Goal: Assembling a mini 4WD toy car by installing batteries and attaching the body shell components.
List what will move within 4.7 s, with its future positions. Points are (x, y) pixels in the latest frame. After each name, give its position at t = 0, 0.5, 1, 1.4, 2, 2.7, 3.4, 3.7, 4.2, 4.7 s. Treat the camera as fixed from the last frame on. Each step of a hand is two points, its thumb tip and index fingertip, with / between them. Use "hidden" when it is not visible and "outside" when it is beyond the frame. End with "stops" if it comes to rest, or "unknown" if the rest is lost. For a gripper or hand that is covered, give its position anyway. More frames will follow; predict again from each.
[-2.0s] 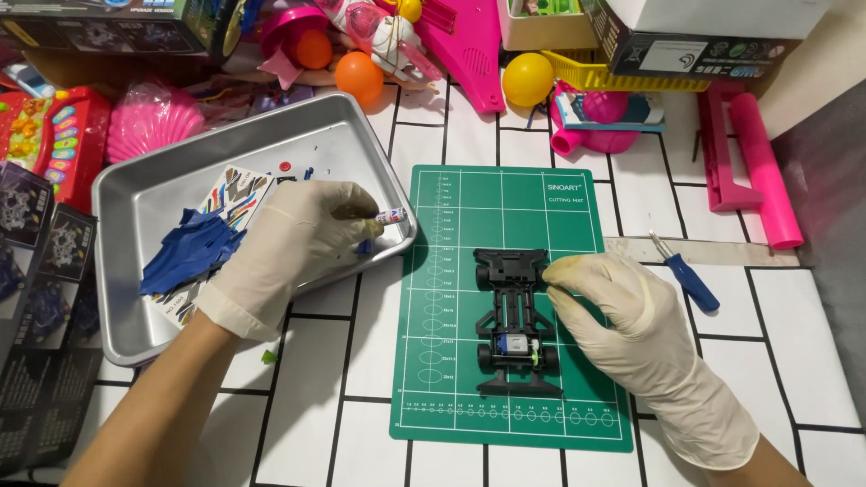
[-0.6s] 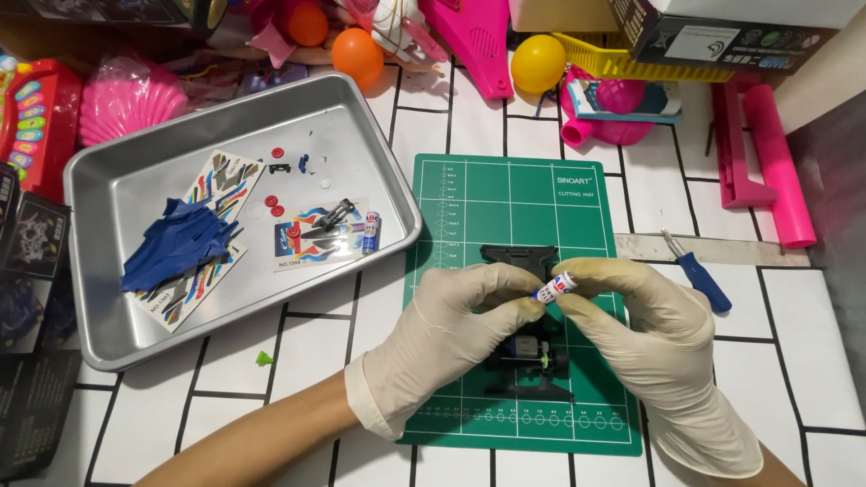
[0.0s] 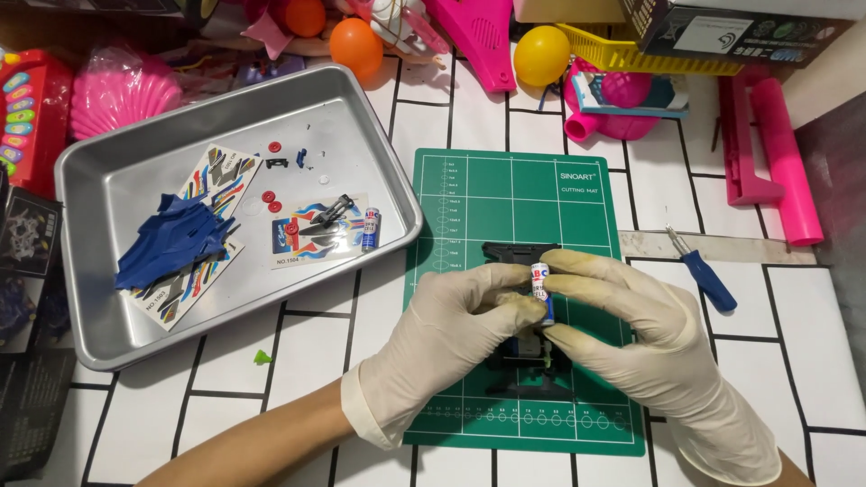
blue and white AA battery: (543, 292) (537, 313) (530, 310) stops
left hand: (541, 309)/(548, 278) (503, 302)/(507, 244) (502, 302)/(507, 254) (503, 302)/(506, 264) (527, 353)/(530, 326) (528, 356)/(525, 330) (526, 359)/(512, 296) stops
right hand: (547, 327)/(545, 283) (545, 340)/(542, 306) (538, 335)/(530, 307) (541, 331)/(536, 310) (548, 325)/(545, 311) (548, 326)/(542, 317) (554, 327)/(540, 313) (548, 328)/(542, 316) (545, 326)/(540, 320) (537, 328)/(542, 325)

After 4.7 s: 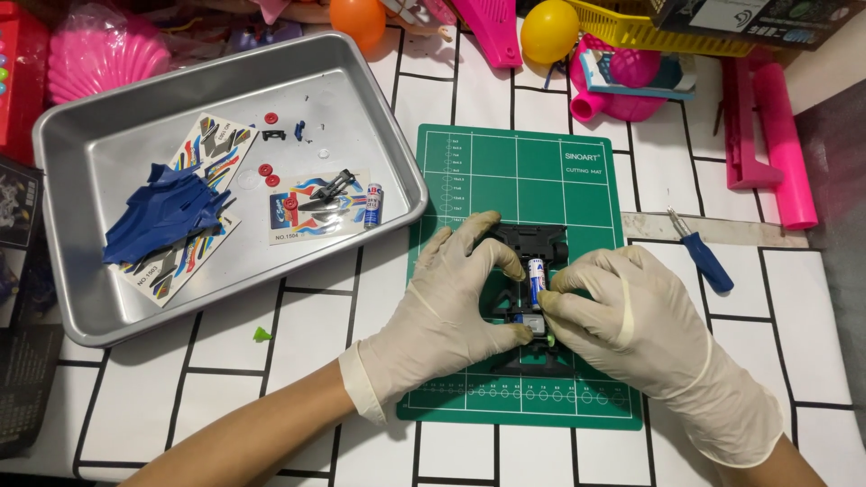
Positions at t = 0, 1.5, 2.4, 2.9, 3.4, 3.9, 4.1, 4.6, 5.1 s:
blue and white AA battery: (372, 206) (372, 206) (372, 206) (375, 205) (366, 198) (420, 181) (516, 255) (540, 282) (537, 284)
left hand: (528, 335)/(513, 276) (528, 332)/(512, 270) (355, 150)/(365, 123) (368, 209)/(377, 184) (375, 210)/(376, 187) (429, 196)/(420, 169) (505, 254)/(508, 260) (532, 289)/(538, 304) (507, 262)/(511, 214)
right hand: (542, 305)/(548, 302) (559, 291)/(539, 289) (571, 287)/(546, 283) (568, 290)/(548, 281) (578, 271)/(567, 264) (582, 266)/(575, 259) (556, 291)/(559, 263) (531, 325)/(538, 279) (536, 305)/(545, 271)

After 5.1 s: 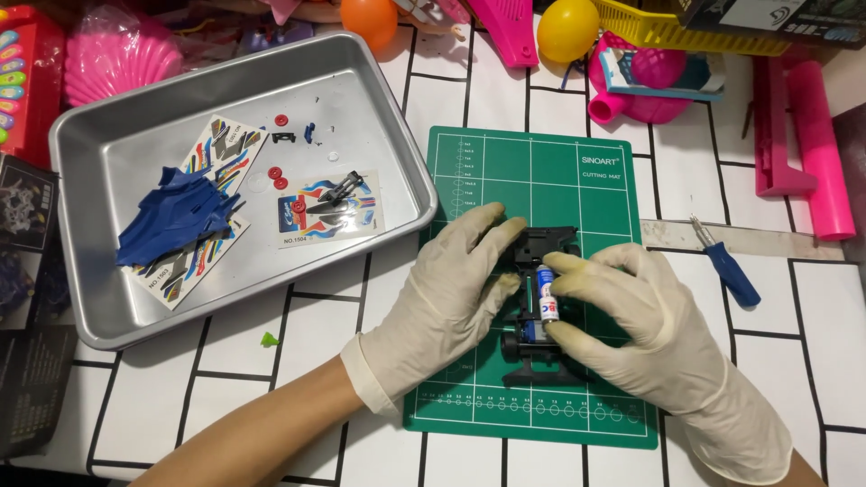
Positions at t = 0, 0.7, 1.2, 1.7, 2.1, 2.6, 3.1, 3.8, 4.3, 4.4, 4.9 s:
blue and white AA battery: (546, 292) (546, 292) (546, 292) (546, 292) (546, 292) (546, 292) (555, 305) (563, 314) stops
blue and white AA battery: (547, 295) (534, 301) (533, 296) (531, 297) (531, 298) (533, 299) (538, 303) (543, 310) stops
black mini 4WD chassis: (541, 307) (541, 307) (541, 307) (541, 307) (541, 307) (541, 307) (547, 316) stops
left hand: (515, 272)/(520, 222) (527, 285)/(519, 234) (514, 294)/(519, 233) (517, 298)/(519, 238) (517, 298)/(520, 239) (533, 312)/(520, 226) (543, 320)/(543, 222) (571, 343)/(541, 211) (563, 332)/(540, 218) stops
right hand: (545, 317)/(555, 282) (535, 314)/(538, 302) (536, 319)/(539, 309) (534, 313)/(536, 310) (541, 313)/(533, 312) (600, 281)/(572, 266) (588, 276)/(591, 221) (573, 311)/(613, 203) (564, 316)/(610, 208) (570, 316)/(611, 207) (571, 316)/(614, 210)

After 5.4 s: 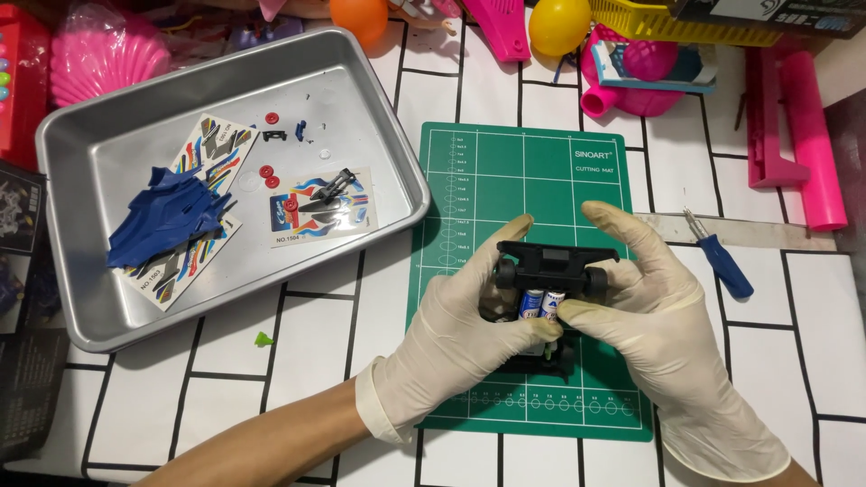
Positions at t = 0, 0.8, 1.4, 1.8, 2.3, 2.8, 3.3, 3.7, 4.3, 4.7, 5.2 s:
blue and white AA battery: (549, 310) (548, 311) (547, 311) (551, 311) (535, 287) (535, 278) (536, 280) (531, 273) (545, 286) stops
blue and white AA battery: (530, 308) (529, 310) (528, 310) (532, 310) (515, 285) (515, 279) (516, 281) (511, 276) (524, 288) stops
black mini 4WD chassis: (541, 314) (540, 315) (539, 315) (542, 313) (526, 295) (526, 287) (526, 289) (523, 284) (536, 292) stops
left hand: (557, 332)/(528, 219) (555, 333)/(532, 229) (552, 334)/(533, 233) (564, 333)/(532, 223) (537, 296)/(519, 215) (539, 286)/(522, 246) (541, 291)/(517, 253) (535, 283)/(514, 244) (549, 301)/(522, 257) stops
right hand: (562, 310)/(588, 209) (561, 311)/(582, 210) (555, 310)/(574, 216) (562, 310)/(590, 210) (555, 306)/(577, 206) (513, 336)/(545, 221) (513, 338)/(535, 232) (513, 335)/(531, 232) (503, 343)/(522, 252) (508, 337)/(521, 246) (509, 338)/(523, 242)

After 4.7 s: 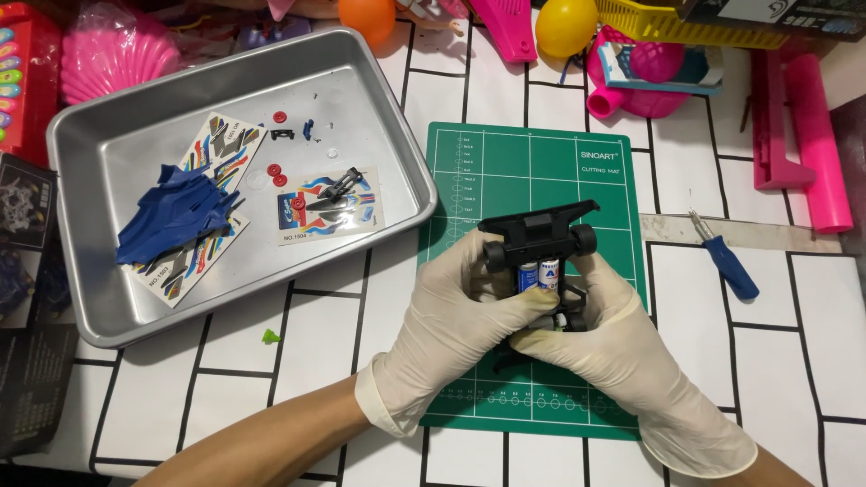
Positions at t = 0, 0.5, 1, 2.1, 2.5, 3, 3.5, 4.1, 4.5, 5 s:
blue and white AA battery: (548, 283) (549, 281) (544, 277) (541, 275) (541, 275) (541, 276) (560, 307) (566, 316) (560, 306) (546, 288)
blue and white AA battery: (529, 284) (528, 284) (523, 278) (521, 277) (521, 276) (521, 277) (540, 305) (546, 313) (540, 302) (530, 286)
black mini 4WD chassis: (540, 288) (541, 288) (534, 285) (532, 283) (532, 283) (532, 284) (549, 316) (555, 321) (550, 312) (537, 296)
left hand: (554, 294)/(527, 255) (555, 293)/(529, 256) (551, 288)/(527, 251) (549, 286)/(527, 250) (548, 286)/(528, 250) (550, 285)/(528, 249) (565, 324)/(542, 292) (569, 333)/(538, 305) (563, 325)/(532, 298) (554, 307)/(536, 267)
right hand: (514, 335)/(527, 245) (516, 336)/(530, 241) (518, 340)/(524, 245) (519, 339)/(524, 238) (517, 340)/(524, 240) (520, 340)/(525, 239) (608, 262)/(571, 235) (602, 268)/(567, 252) (603, 264)/(569, 242) (579, 272)/(581, 215)

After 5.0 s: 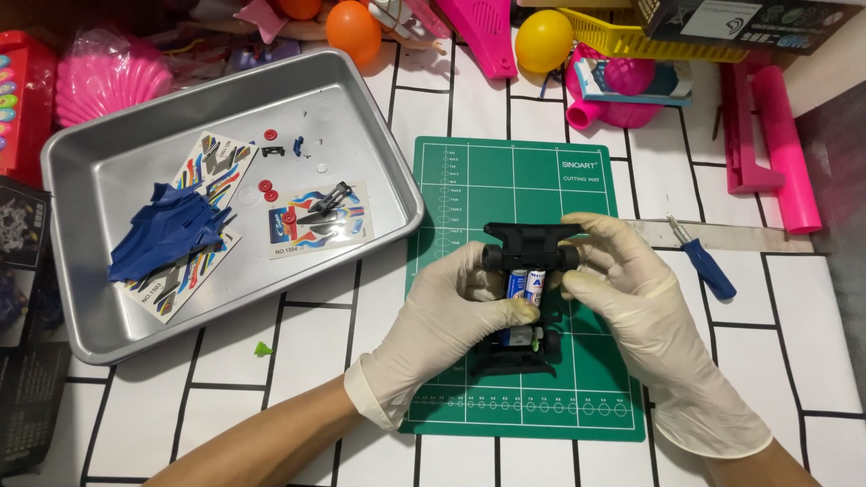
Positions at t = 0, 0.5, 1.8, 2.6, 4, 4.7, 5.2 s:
blue and white AA battery: (532, 294) (531, 284) (522, 292) (526, 291) (536, 283) (532, 284) (526, 264)
left hand: (539, 312)/(521, 273) (512, 312)/(486, 189) (508, 301)/(511, 264) (520, 290)/(528, 247) (524, 300)/(525, 268) (520, 296)/(541, 265) (524, 278)/(525, 257)
right hand: (562, 277)/(563, 223) (564, 260)/(567, 217) (519, 317)/(525, 243) (525, 315)/(533, 235) (525, 301)/(557, 228) (538, 295)/(563, 219) (545, 292)/(609, 212)

